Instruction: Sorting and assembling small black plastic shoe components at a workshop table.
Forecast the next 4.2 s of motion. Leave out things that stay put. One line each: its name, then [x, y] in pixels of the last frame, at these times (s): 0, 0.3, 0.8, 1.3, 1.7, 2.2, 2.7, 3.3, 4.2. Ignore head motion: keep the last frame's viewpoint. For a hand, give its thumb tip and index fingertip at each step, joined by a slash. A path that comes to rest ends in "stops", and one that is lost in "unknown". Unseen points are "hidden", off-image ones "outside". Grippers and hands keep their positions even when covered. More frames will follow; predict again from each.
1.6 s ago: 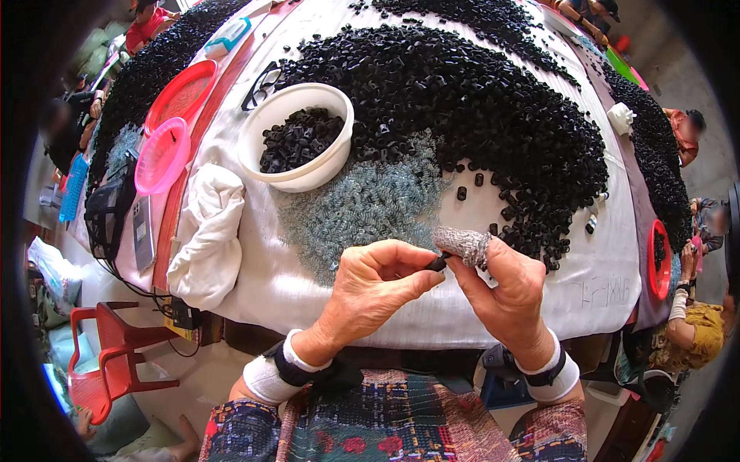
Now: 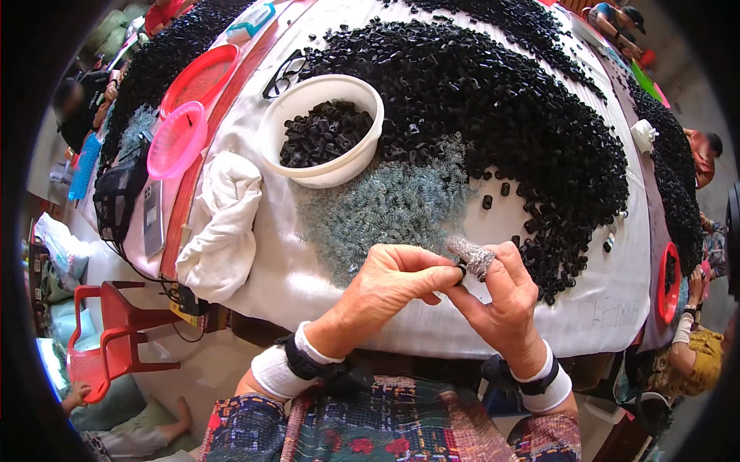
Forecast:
small black plastic component: [460, 273] [458, 283] [466, 285] [443, 249] [311, 111] hidden hidden hidden hidden
small black plastic component: hidden hidden hidden hidden hidden [467, 256] [429, 253] [444, 273] [446, 267]
left hand: [453, 272]/[456, 272] [454, 274]/[457, 278] [459, 281]/[465, 284] [436, 251]/[445, 255] [293, 116]/[316, 114] [449, 248]/[450, 240] [419, 258]/[425, 245] [446, 282]/[446, 267] [439, 276]/[446, 263]
right hand: [451, 281]/[466, 251] [447, 288]/[461, 260] [450, 291]/[470, 265] [484, 269]/[498, 235] [519, 248]/[520, 226] [471, 266]/[480, 229] [479, 269]/[477, 248] [465, 289]/[466, 268] [517, 233]/[522, 204]

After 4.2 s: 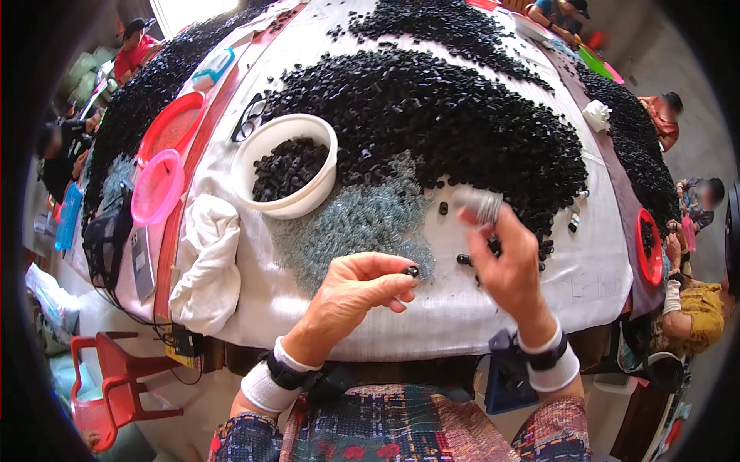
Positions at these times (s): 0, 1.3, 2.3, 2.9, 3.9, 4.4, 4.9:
small black plastic component: [412, 271] [404, 278] [405, 275] [423, 266] [429, 266] stops
left hand: [405, 279]/[412, 268] [395, 284]/[400, 275] [397, 281]/[400, 273] [421, 278]/[420, 265] [427, 273]/[426, 268] stops
right hand: [473, 230]/[470, 202] [484, 227]/[476, 214] [462, 232]/[454, 215] [435, 263]/[434, 245] [441, 269]/[434, 255] [439, 264]/[437, 248] [439, 263]/[439, 240]

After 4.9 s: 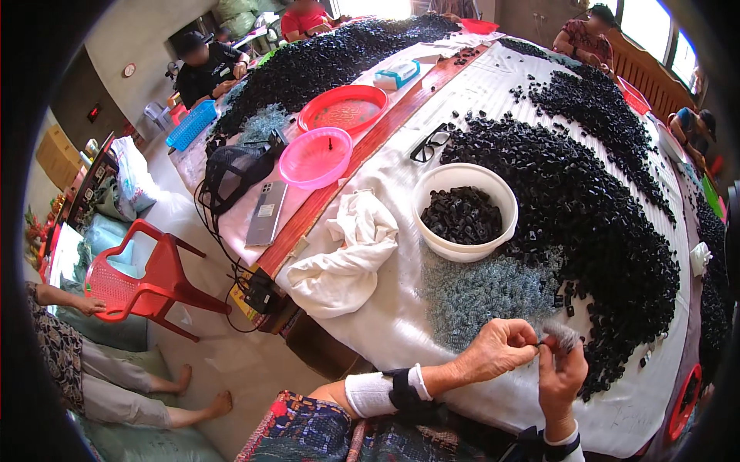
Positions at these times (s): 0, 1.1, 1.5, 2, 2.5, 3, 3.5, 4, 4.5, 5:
small black plastic component: [539, 345] [551, 346] [542, 343] [539, 353] [492, 246] hidden hidden hidden hidden hidden
small black plastic component: hidden hidden hidden hidden hidden hidden hidden hidden [564, 337] [522, 341]
left hand: [534, 350]/[533, 348] [545, 348]/[547, 351] [542, 345]/[542, 349] [535, 352]/[537, 356] [477, 247]/[491, 256] [482, 264]/[496, 265] [503, 320]/[512, 321] [508, 331]/[514, 333] [521, 328]/[523, 328] [519, 337]/[519, 335]
right hand: [543, 349]/[554, 331] [531, 362]/[553, 339] [532, 356]/[547, 341] [530, 358]/[547, 341] [600, 339]/[604, 331] [578, 335]/[582, 316] [573, 321]/[573, 307] [588, 343]/[592, 327] [566, 344]/[575, 322] [566, 338]/[568, 321]

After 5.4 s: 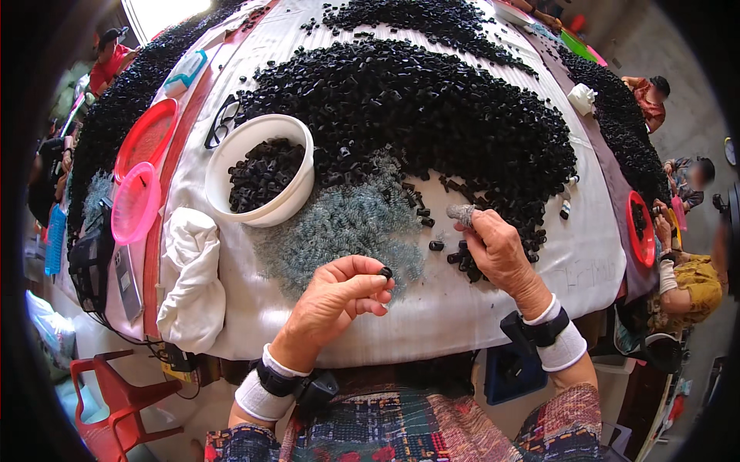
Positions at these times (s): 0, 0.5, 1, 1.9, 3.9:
small black plastic component: [386, 274] [391, 268] [408, 275] [409, 272] hidden
left hand: [377, 275]/[382, 265] [383, 273]/[389, 262] [408, 283]/[405, 269] [405, 282]/[409, 267] unknown
right hand: [469, 234]/[462, 220] [451, 232]/[443, 216] [427, 276]/[416, 258] [434, 272]/[432, 259] [493, 225]/[492, 217]

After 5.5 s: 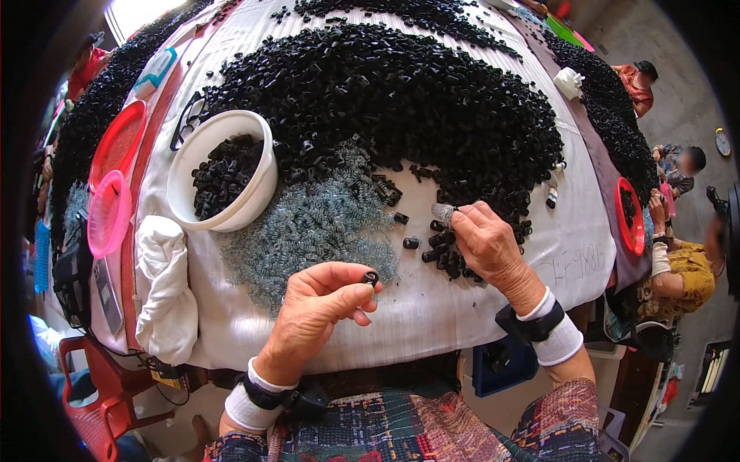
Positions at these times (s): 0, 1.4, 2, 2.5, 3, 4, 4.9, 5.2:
small black plastic component: hidden [396, 288] [390, 284] [396, 294] [394, 297] [355, 261] hidden hidden
small black plastic component: hidden hidden hidden hidden hidden hidden [400, 262] [371, 273]
right hand: [461, 229]/[451, 217] [408, 280]/[414, 261] [401, 289]/[403, 272] [382, 306]/[387, 265] [385, 301]/[387, 278] [427, 273]/[428, 251] [402, 267]/[403, 233] [412, 275]/[408, 255]

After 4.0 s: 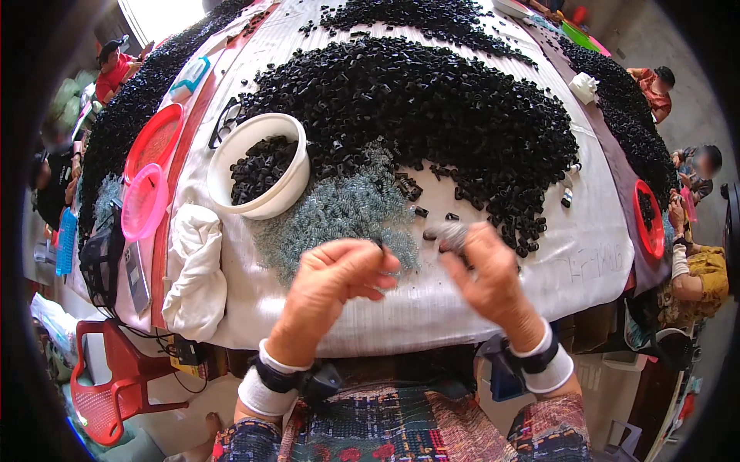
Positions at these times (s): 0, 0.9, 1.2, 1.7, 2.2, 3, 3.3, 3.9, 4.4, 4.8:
small black plastic component: hidden [419, 249] [392, 259] [373, 250] [383, 256] [417, 269] [420, 269] [414, 266] stops
left hand: [368, 250]/[384, 253] [394, 241]/[400, 233] [382, 248]/[388, 244] [367, 253]/[377, 245] [379, 263]/[385, 252] [417, 278]/[415, 263] [421, 278]/[417, 266] [412, 274]/[413, 259] unknown
right hand: [444, 261]/[445, 239] [421, 254]/[422, 220] [430, 262]/[426, 241] [455, 236]/[444, 215] [453, 236]/[449, 217] [436, 276]/[429, 259] [437, 275]/[432, 255] [441, 262]/[435, 243] [489, 226]/[487, 216] [477, 235]/[477, 222]

